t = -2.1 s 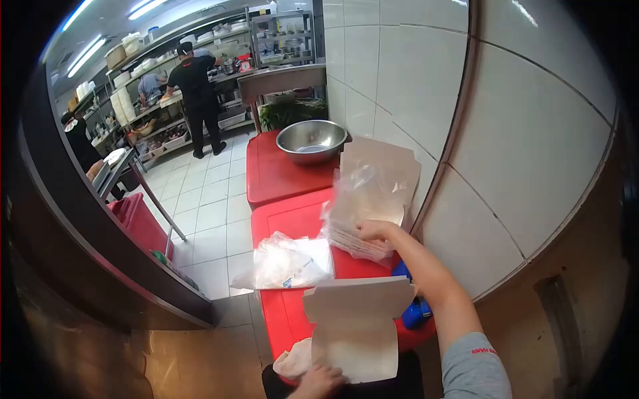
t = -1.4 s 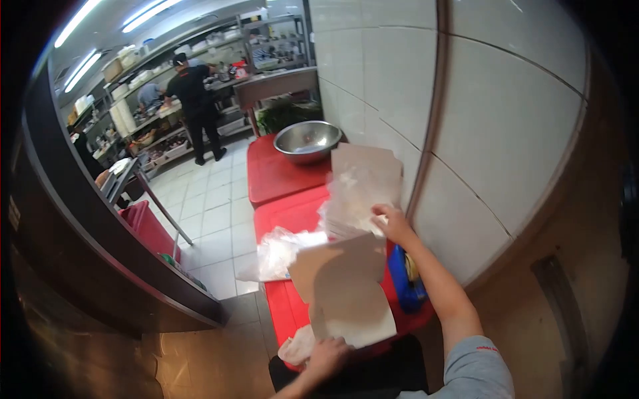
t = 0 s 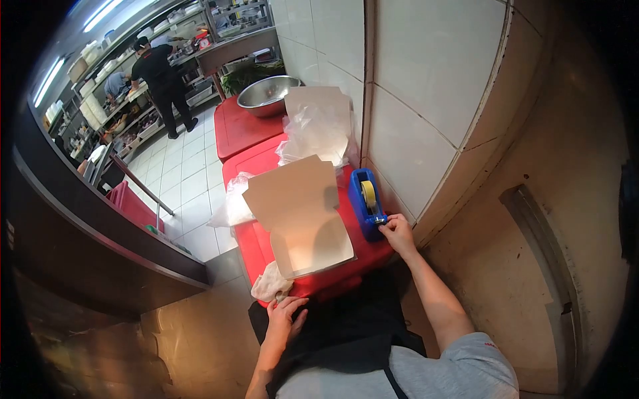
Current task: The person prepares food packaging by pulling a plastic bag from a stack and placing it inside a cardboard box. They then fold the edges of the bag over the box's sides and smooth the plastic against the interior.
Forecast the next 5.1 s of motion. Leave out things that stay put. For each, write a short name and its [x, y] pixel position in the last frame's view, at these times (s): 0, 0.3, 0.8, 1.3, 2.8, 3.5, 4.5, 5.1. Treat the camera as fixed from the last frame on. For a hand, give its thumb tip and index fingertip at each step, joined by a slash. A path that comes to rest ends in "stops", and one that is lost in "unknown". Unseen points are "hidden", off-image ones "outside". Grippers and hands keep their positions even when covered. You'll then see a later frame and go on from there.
left hand: [307, 312]/[306, 301] [312, 309]/[313, 296] [350, 277]/[354, 270] [366, 280]/[374, 269] [407, 269]/[403, 253] [412, 273]/[413, 258] [419, 275]/[424, 266] [418, 274]/[423, 266]
right hand: [379, 227]/[385, 230] [388, 228]/[390, 226] [367, 292]/[353, 278] [371, 283]/[361, 273] [377, 263]/[379, 263] [364, 271]/[365, 269] [348, 275]/[358, 276] [358, 279]/[362, 278]

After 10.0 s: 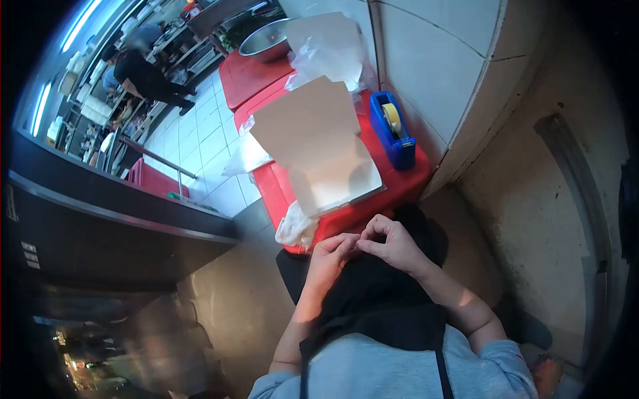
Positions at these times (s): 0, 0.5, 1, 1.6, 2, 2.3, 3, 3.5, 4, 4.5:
open cardboard takeout box: [318, 149] [318, 149] [318, 149] [328, 150] [307, 153] [307, 153] [307, 153] [332, 155] [344, 145] [333, 155]
stack of unlined cardboard boxes: [318, 153] [318, 153] [318, 153] [328, 154] [308, 156] [308, 156] [308, 156] [327, 157] [339, 150] [331, 158]
stack of plastic bags: [249, 152] [249, 152] [249, 152] [249, 152] [249, 152] [270, 141] [275, 140] [268, 133] [274, 154] [271, 156]
small piece of clear tape: [356, 241] [351, 242] [318, 234] hidden hidden hidden hidden hidden hidden hidden
left hand: [348, 239]/[358, 236] [347, 241]/[349, 238] [310, 237]/[308, 227] [301, 234]/[295, 229] [267, 210]/[262, 202] [256, 154]/[245, 142] [258, 140]/[245, 139] [241, 136]/[243, 131] [276, 174]/[275, 175] [302, 168]/[296, 169]
right hand: [360, 244]/[365, 242] [353, 246]/[357, 242] [323, 235]/[326, 234] [349, 189]/[349, 185] [302, 231]/[300, 225] [283, 233]/[275, 225] [231, 112]/[231, 109] [337, 217]/[326, 203] [372, 223]/[354, 225] [354, 219]/[342, 220]

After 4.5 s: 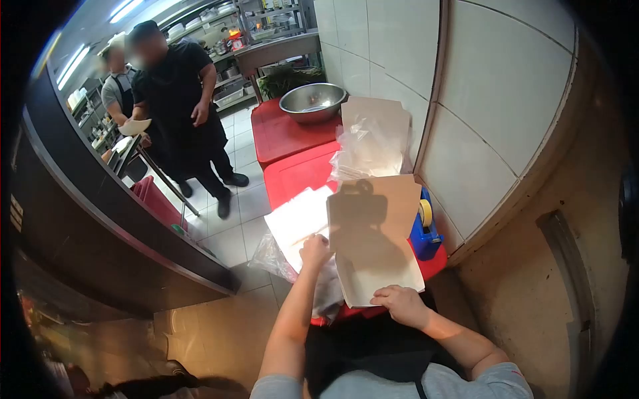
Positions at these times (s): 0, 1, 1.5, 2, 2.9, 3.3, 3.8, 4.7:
open cardboard takeout box: [373, 241] [388, 241] [389, 240] [391, 235] stops
stack of unlined cardboard boxes: [373, 245] [388, 245] [389, 244] [391, 239] stops
clear plastic bag: hidden [309, 240] [304, 242] [280, 242] [250, 259] [238, 265] [185, 332] [337, 337]
left hand: [334, 245]/[327, 245] [341, 246]/[337, 247] [312, 237]/[316, 239] [255, 271]/[262, 267] [222, 297]/[227, 281] [203, 306]/[204, 289] [127, 388]/[121, 372] [284, 353]/[283, 350]
right hand: [388, 303]/[377, 302] [395, 297]/[385, 296] [395, 298]/[386, 294] [346, 285]/[340, 277] [293, 266]/[288, 264] [298, 257]/[296, 252] [284, 265]/[276, 238] [417, 333]/[410, 339]

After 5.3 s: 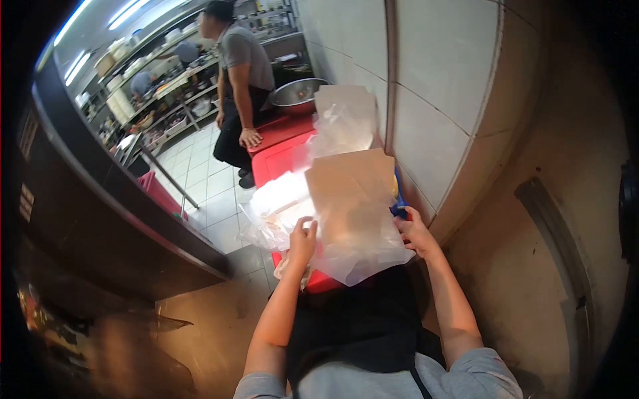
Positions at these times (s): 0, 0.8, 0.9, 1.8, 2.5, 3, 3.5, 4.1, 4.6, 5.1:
clear plastic bag: [357, 239] [351, 228] [349, 227] [355, 247] [362, 257] [360, 238] [368, 231] [364, 226] [354, 225] [354, 225]
left hand: [316, 223]/[312, 220] [316, 247]/[317, 242] [311, 253]/[312, 245] [322, 277]/[321, 266] [319, 305]/[320, 295] [362, 243]/[362, 217] [368, 255]/[360, 228] [351, 237]/[347, 216] [301, 212]/[300, 203] [355, 238]/[357, 216]
right hand: [393, 220]/[402, 210] [386, 237]/[386, 237] [386, 235]/[386, 233] [396, 253]/[394, 241] [419, 277]/[417, 266] [395, 230]/[399, 217] [384, 215]/[393, 203] [386, 192]/[391, 174] [402, 174]/[405, 158] [359, 224]/[355, 208]

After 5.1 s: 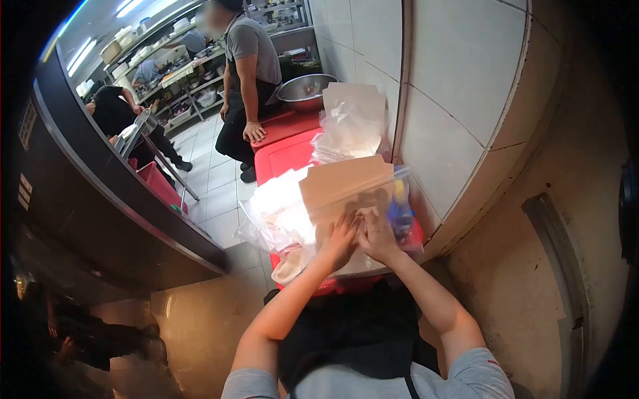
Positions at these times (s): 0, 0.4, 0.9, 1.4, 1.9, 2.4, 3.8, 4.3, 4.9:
open cardboard takeout box: [348, 212] [348, 212] [348, 212] [347, 210] [353, 187] [434, 300] [352, 116] stops
stack of unlined cardboard boxes: [348, 216] [348, 216] [348, 216] [348, 216] [348, 216] [348, 216] [349, 270] [343, 247] [334, 219]
clear plastic bag: [357, 231] [354, 250] [349, 242] [350, 237] [355, 206] [387, 317] [349, 136] [349, 141] [349, 141]
left hand: [357, 245]/[361, 222] [360, 257]/[356, 231] [332, 256]/[324, 234] [336, 264]/[335, 263] [357, 272]/[369, 264] [356, 276]/[371, 263] [363, 323]/[366, 325] [353, 310]/[362, 308] [352, 274]/[358, 272]
right hand: [363, 232]/[360, 215] [363, 240]/[360, 223] [366, 269]/[355, 254] [366, 261]/[367, 258] [370, 246]/[372, 244] [385, 296]/[376, 288] [341, 163]/[339, 150] [393, 167]/[396, 162] [407, 209]/[406, 211]

